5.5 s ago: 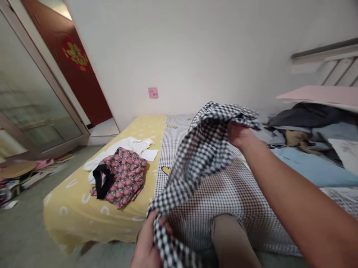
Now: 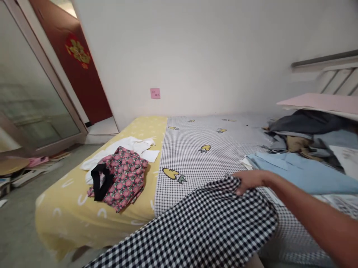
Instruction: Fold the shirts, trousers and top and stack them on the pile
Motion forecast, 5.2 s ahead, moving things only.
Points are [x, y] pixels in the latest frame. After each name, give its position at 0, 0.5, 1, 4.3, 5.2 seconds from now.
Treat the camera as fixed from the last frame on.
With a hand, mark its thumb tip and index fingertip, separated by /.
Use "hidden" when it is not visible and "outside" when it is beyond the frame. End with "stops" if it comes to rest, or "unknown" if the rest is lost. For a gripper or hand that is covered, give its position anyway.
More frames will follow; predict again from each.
black-and-white checked trousers: [196, 231] [181, 201] [186, 203] [190, 205] [186, 206]
right hand: [229, 177]/[227, 170] [206, 145]/[204, 140] [196, 198]/[193, 188] [156, 203]/[156, 197] [167, 209]/[166, 197]

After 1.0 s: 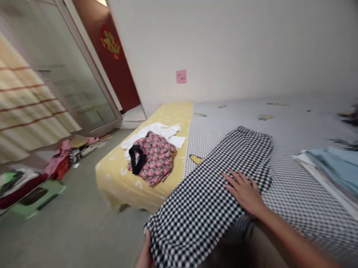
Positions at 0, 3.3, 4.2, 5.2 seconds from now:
left hand: [149, 228]/[155, 226] [150, 240]/[157, 239] [154, 238]/[157, 234] unknown
right hand: [226, 187]/[222, 177] [184, 184]/[183, 178] [194, 191]/[193, 180] [195, 219]/[188, 205]

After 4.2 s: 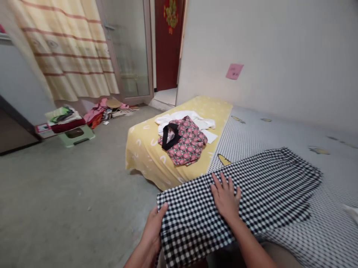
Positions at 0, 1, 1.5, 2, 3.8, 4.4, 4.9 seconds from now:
black-and-white checked trousers: [242, 195] hidden hidden [314, 190] [261, 183] [262, 181] [267, 179]
right hand: [213, 184]/[213, 174] [206, 207]/[203, 192] [235, 188]/[225, 176] [266, 198]/[244, 184] [280, 182]/[280, 181] [284, 186]/[296, 183] [278, 177]/[273, 164]

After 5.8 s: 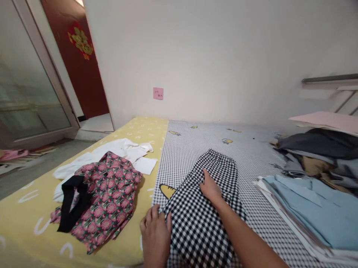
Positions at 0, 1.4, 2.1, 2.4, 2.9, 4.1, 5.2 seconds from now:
left hand: [165, 214]/[164, 215] [190, 209]/[188, 195] [188, 207]/[187, 193] [189, 209]/[187, 193] [189, 208]/[189, 195] [175, 219]/[172, 202] [160, 228]/[161, 216]
right hand: [204, 183]/[203, 170] [201, 197]/[200, 185] [223, 233]/[217, 211] [239, 232]/[229, 224] [192, 181]/[190, 173] [230, 227]/[224, 210] [216, 260]/[196, 241]

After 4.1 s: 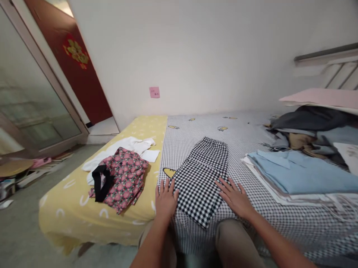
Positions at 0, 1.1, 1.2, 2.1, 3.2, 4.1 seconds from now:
black-and-white checked trousers: [201, 179] [202, 176] [199, 176] [188, 189] [205, 187] [202, 187]
left hand: [176, 190]/[173, 180] [165, 195]/[166, 189] [162, 197]/[164, 192] unknown
right hand: [218, 192]/[215, 181] [206, 211]/[192, 201] [204, 210]/[191, 201] [205, 165]/[198, 168] [228, 175]/[236, 171] [191, 163]/[191, 159]

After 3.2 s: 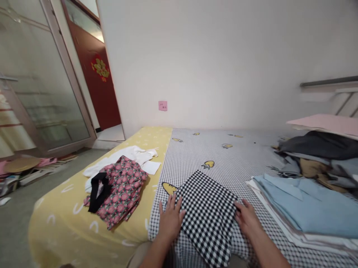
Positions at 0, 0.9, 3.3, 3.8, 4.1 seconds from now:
black-and-white checked trousers: [206, 210] [202, 209] outside [194, 199] [194, 199]
left hand: [182, 207]/[183, 196] [180, 210]/[181, 197] [229, 243]/[225, 228] [179, 209]/[180, 207] [170, 204]/[172, 204]
right hand: [233, 200]/[242, 196] [193, 180]/[194, 175] unknown

